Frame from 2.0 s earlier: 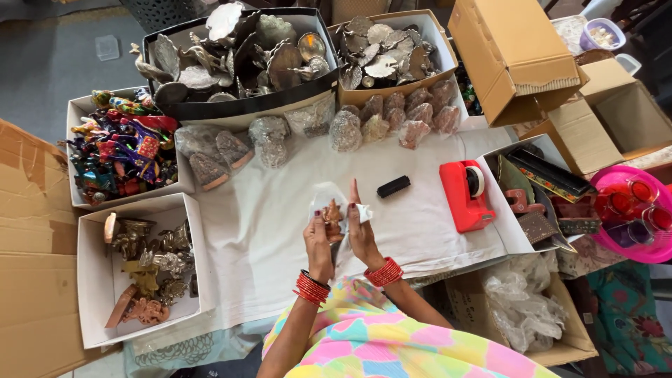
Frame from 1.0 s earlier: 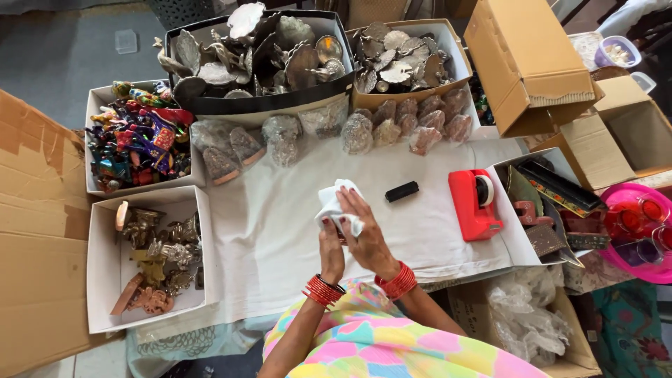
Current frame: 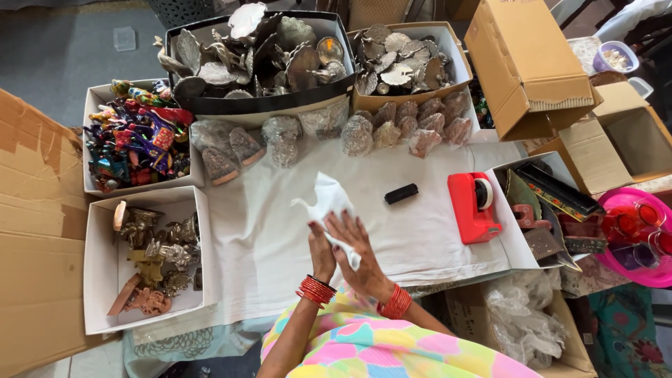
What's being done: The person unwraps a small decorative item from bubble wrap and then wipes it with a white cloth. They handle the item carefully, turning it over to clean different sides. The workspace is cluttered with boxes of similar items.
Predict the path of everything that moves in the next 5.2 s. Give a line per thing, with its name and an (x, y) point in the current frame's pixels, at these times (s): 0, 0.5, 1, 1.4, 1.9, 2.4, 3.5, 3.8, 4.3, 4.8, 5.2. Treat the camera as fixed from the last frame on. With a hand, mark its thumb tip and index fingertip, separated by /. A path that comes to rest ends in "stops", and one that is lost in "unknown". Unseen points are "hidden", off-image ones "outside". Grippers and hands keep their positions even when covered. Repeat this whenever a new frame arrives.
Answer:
small copper figurine: hidden hidden (330, 229) (329, 240) (330, 244) hidden (335, 240) (334, 236) (333, 230) (335, 239) hidden
white cloth: (332, 208) (317, 213) (348, 209) (329, 208) (330, 214) (331, 214) (336, 220) (336, 218) (345, 227) (348, 225) (333, 217)
left hand: (311, 227)/(336, 223) (290, 233)/(308, 216) (300, 225)/(330, 214) (305, 228)/(331, 225) (306, 231)/(336, 226) (311, 230)/(334, 229) (324, 217)/(334, 216) (318, 218)/(331, 219) (319, 217)/(324, 214) (323, 219)/(337, 223) (313, 220)/(329, 228)
right hand: (336, 248)/(327, 219) (347, 256)/(332, 240) (368, 247)/(367, 227) (344, 238)/(338, 231) (337, 246)/(334, 236) (334, 249)/(331, 236) (350, 228)/(346, 228) (339, 239)/(339, 234) (344, 230)/(343, 229) (343, 231)/(346, 224) (336, 241)/(336, 231)

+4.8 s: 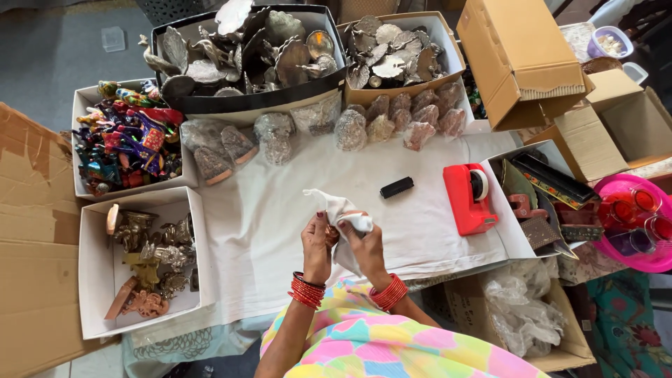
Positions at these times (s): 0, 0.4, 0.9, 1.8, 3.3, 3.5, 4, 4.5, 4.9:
small copper figurine: (331, 232) hidden hidden (333, 229) hidden (326, 215) (327, 216) (335, 221) (339, 223)
white cloth: (343, 218) (329, 210) (335, 212) (331, 203) (342, 199) (333, 217) (336, 214) (344, 207) (347, 208)
left hand: (318, 213)/(333, 216) (308, 214)/(325, 222) (310, 209)/(331, 211) (318, 212)/(333, 216) (335, 215)/(341, 211) (317, 213)/(325, 205) (317, 215)/(329, 209) (322, 218)/(336, 211) (326, 219)/(337, 212)
right hand: (339, 224)/(342, 217) (332, 234)/(331, 225) (338, 236)/(333, 225) (344, 224)/(337, 205) (352, 214)/(346, 198) (342, 232)/(337, 216) (346, 227)/(343, 215) (353, 213)/(351, 202) (357, 208)/(355, 196)

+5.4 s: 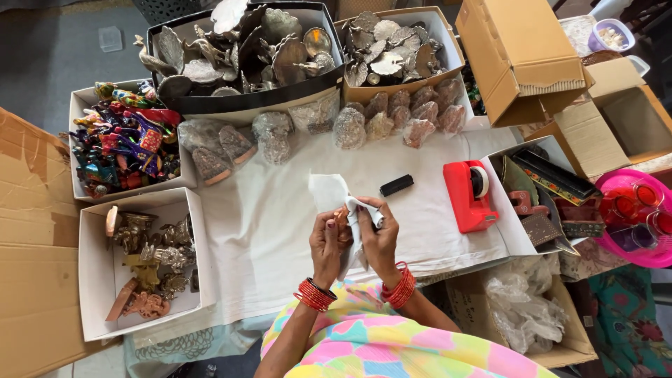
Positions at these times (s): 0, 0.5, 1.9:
small copper figurine: (341, 224) (337, 224) (326, 220)
white cloth: (344, 204) (345, 211) (329, 208)
left hand: (330, 222)/(341, 215) (325, 220)/(336, 213) (318, 215)/(325, 210)
right hand: (359, 212)/(356, 203) (356, 219)/(355, 210) (346, 232)/(343, 216)

